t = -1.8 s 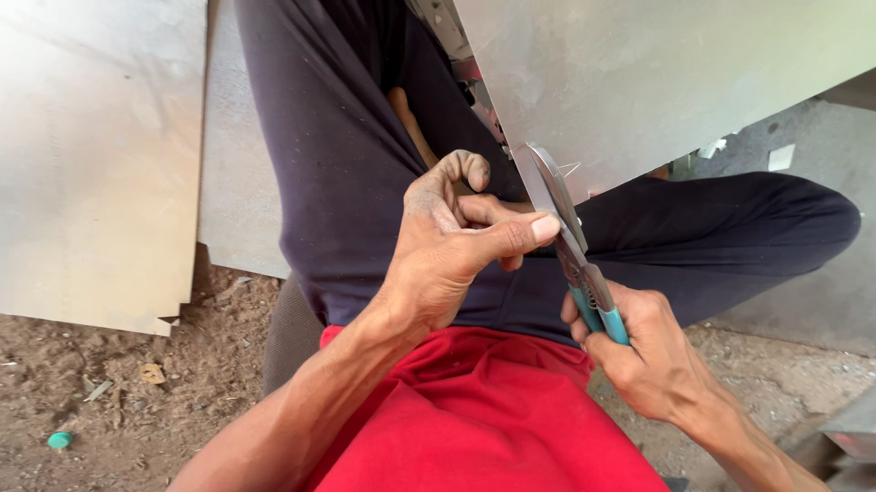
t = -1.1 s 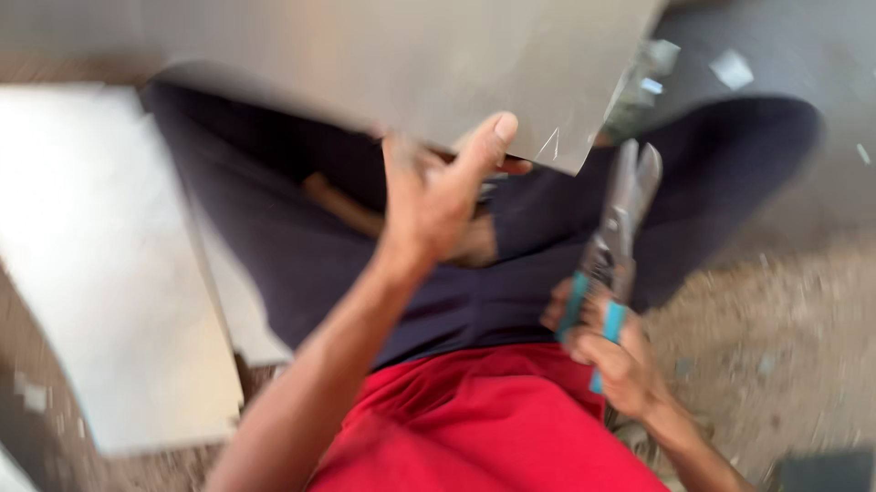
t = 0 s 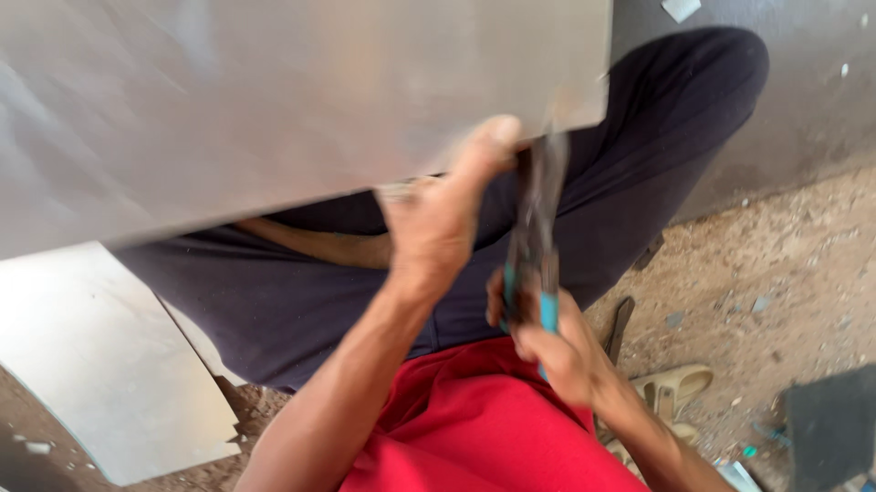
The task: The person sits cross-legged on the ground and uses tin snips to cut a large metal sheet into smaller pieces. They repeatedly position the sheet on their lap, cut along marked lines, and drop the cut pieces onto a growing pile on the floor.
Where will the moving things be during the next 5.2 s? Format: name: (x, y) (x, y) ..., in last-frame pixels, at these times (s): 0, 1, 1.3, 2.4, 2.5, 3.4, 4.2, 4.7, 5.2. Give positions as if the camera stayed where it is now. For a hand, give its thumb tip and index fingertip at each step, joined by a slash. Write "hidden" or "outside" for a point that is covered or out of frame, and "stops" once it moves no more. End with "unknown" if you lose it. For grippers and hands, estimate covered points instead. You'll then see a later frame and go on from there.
tin snips with teal handles: (537, 239) (528, 215) (561, 241) (486, 229) (479, 229) (492, 191) (473, 200) (422, 237) (459, 228)
rectangular metal sheet: (287, 89) (283, 74) (242, 76) (276, 89) (275, 83) (19, 246) (54, 339) stops
left hand: (503, 136)/(489, 119) (506, 126)/(478, 94) (286, 227)/(313, 150) (305, 246)/(261, 208) (295, 243)/(260, 212) (114, 311)/(111, 309) outside (248, 394)/(259, 368) outside
right hand: (529, 333)/(496, 295) (530, 314)/(508, 285) (582, 323)/(554, 286) (555, 315)/(524, 271) (541, 310)/(518, 274) (540, 263)/(524, 254) (519, 267)/(505, 261) (482, 295)/(467, 291) (502, 295)/(484, 290)

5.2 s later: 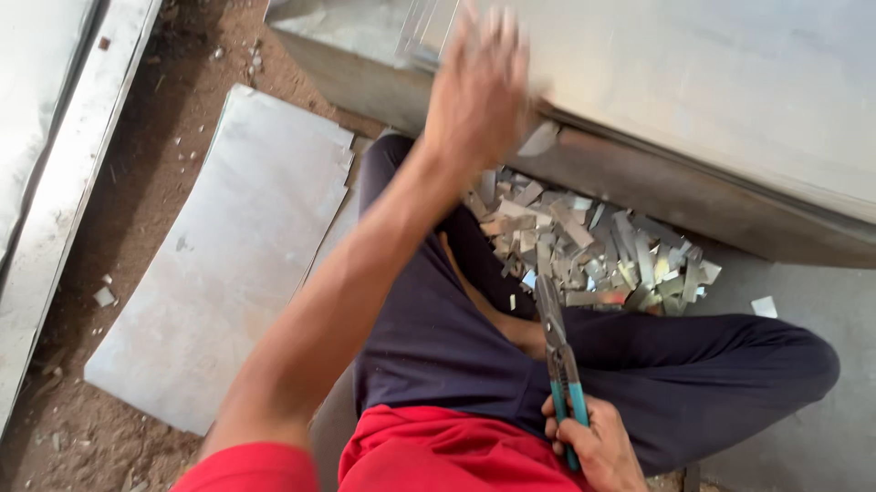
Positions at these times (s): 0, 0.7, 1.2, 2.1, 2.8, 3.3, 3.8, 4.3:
tin snips with teal handles: (558, 353) (545, 321) (543, 320) (604, 384) (582, 404) (615, 397) (602, 391) (575, 407)
rectangular metal sheet: (712, 75) (628, 153) (598, 171) (547, 203) (522, 179) (580, 201) (574, 223) (545, 195)
left hand: (568, 94)/(527, 44) (493, 233)/(499, 211) (503, 190)/(490, 213) (611, 307)/(611, 309) (619, 301)/(596, 289) (601, 287)/(597, 281) (637, 331)/(632, 320) (585, 264)/(579, 270)
right hand: (563, 424)/(547, 412) (542, 408)/(519, 372) (541, 385)/(530, 380) (569, 451)/(562, 400) (571, 454)/(564, 451) (571, 457)/(557, 414) (552, 443)/(544, 412) (561, 471)/(545, 431)

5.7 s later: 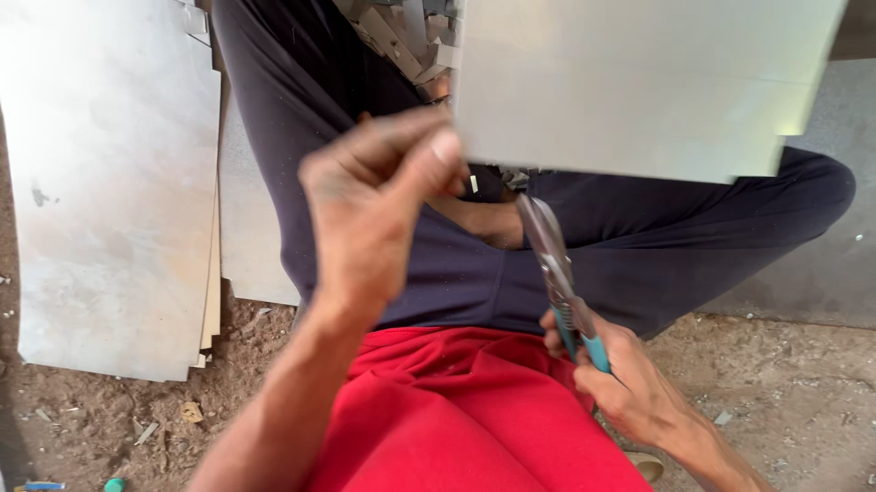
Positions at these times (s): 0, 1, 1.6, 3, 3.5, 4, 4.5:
tin snips with teal handles: (561, 284) (568, 277) (545, 222) (593, 279) (572, 250) (560, 256) (605, 257)
rectangular metal sheet: (637, 75) outside outside (646, 8) (692, 59) (695, 89) (510, 30)
left hand: (441, 139)/(441, 112) (705, 82)/(687, 92) (395, 102)/(394, 78) (628, 97)/(619, 110) (545, 130)/(550, 128) outside/(546, 54) (642, 139)/(630, 127)
right hand: (583, 372)/(549, 322) (574, 325)/(564, 322) (586, 300)/(550, 266) (596, 340)/(582, 338) (569, 338)/(546, 299) (559, 328)/(542, 324) (570, 332)/(553, 294)

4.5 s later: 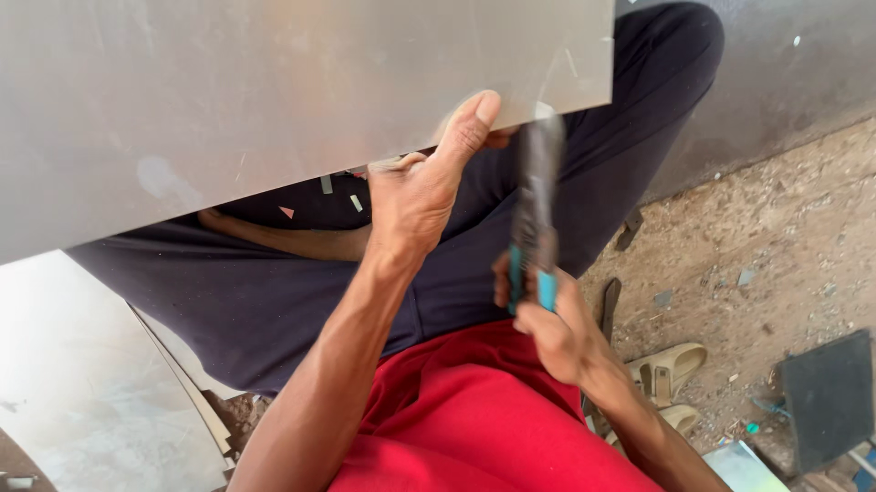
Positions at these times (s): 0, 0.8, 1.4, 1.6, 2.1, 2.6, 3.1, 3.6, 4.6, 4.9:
tin snips with teal handles: (535, 225) (526, 271) (419, 249) (421, 251) (420, 238) (469, 237) (542, 228) (540, 196) (514, 201) (515, 207)
rectangular metal sheet: (287, 82) (39, 194) outside (13, 199) (75, 168) (0, 190) (218, 54) (311, 69) (221, 105) (217, 110)
left hand: (479, 114)/(477, 99) (319, 103)/(330, 108) (262, 249)/(265, 239) (262, 255)/(268, 245) (297, 261)/(300, 256) (253, 242)/(228, 228) (472, 128)/(465, 121) (517, 138)/(510, 125) (470, 128)/(460, 112) (483, 129)/(468, 111)
right hand: (525, 318)/(501, 282) (557, 348)/(521, 312) (477, 341)/(422, 282) (482, 345)/(421, 279) (477, 322)/(453, 295) (525, 304)/(518, 296) (523, 313)/(492, 267) (526, 287)/(506, 275) (522, 303)/(493, 268) (521, 306)/(499, 285)

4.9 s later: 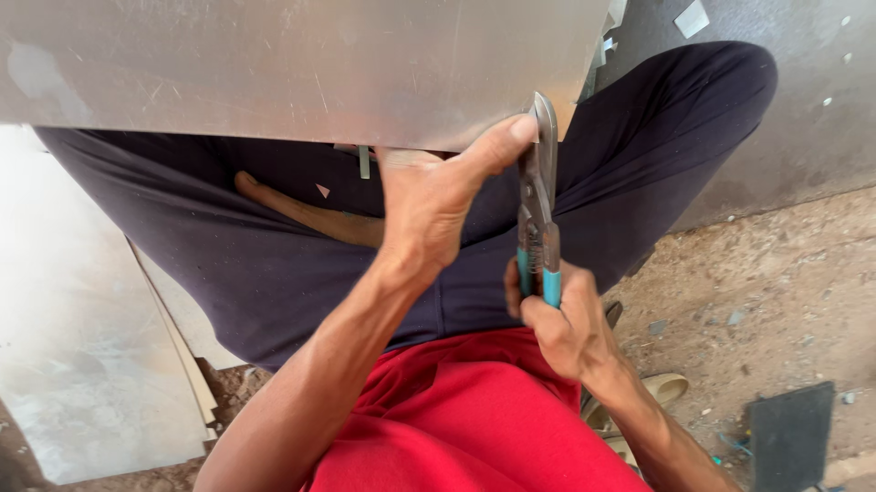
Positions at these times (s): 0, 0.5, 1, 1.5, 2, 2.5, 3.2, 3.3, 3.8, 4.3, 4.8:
tin snips with teal handles: (539, 212) (580, 245) (544, 235) (502, 223) (493, 194) (534, 168) (428, 263) (437, 255) (455, 225) (458, 210) (392, 167)
rectangular metal sheet: (315, 61) (354, 30) outside (333, 3) outside (66, 89) (71, 323) stops
left hand: (538, 127)/(520, 108) (374, 182)/(350, 167) (342, 153)/(357, 161) (312, 207)/(285, 166) (205, 215)/(206, 179) (80, 240)/(105, 245) outside/(23, 216) outside outside (122, 209)/(141, 187) (150, 231)/(126, 242)
right hand: (534, 311)/(512, 287) (603, 322)/(571, 286) (573, 314)/(542, 272) (544, 302)/(513, 254) (551, 243)/(547, 232) (553, 217)/(531, 242) (469, 320)/(457, 317) (479, 320)/(465, 315) (504, 296)/(489, 293) (504, 270)/(487, 263) (462, 214)/(428, 196)

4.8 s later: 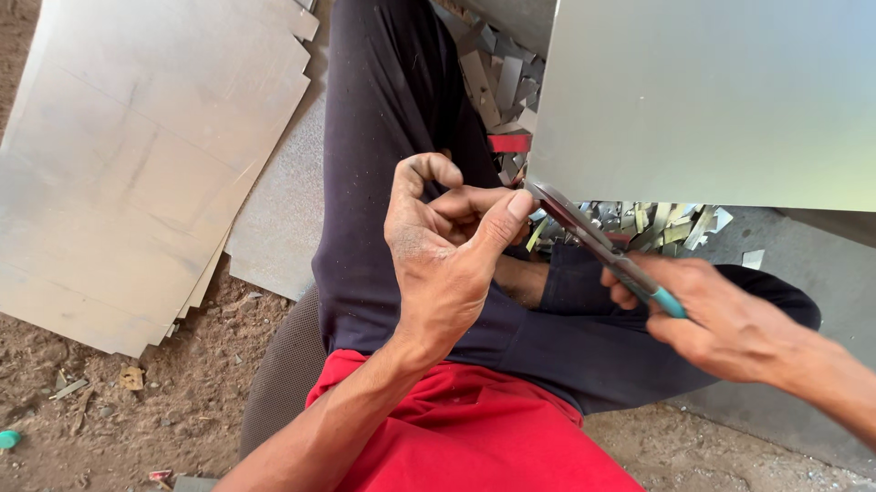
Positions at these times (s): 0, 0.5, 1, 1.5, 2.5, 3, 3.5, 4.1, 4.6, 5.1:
tin snips with teal handles: (609, 253) (630, 291) (631, 367) (643, 341) (654, 371) (603, 393) (599, 343) (607, 357) (644, 382) (645, 367)
rectangular metal sheet: (712, 96) (810, 136) (784, 211) (794, 239) (715, 203) (757, 220) (714, 201) (737, 213) (766, 206) (791, 225)
left hand: (516, 196)/(462, 180) outside/(583, 47) (682, 249)/(674, 251) (619, 260)/(614, 254) (728, 303)/(721, 292) (705, 245)/(684, 242) (598, 281)/(600, 197) (606, 286)/(610, 234) (705, 294)/(681, 300) (726, 328)/(716, 325)
right hand: (655, 321)/(615, 288) (654, 353)/(658, 352) (624, 436)/(600, 399) (653, 416)/(639, 397) (611, 425)/(600, 395) (595, 457)/(579, 405) (612, 441)/(577, 359) (615, 426)/(601, 410) (604, 434)/(593, 395) (600, 418)/(598, 377)

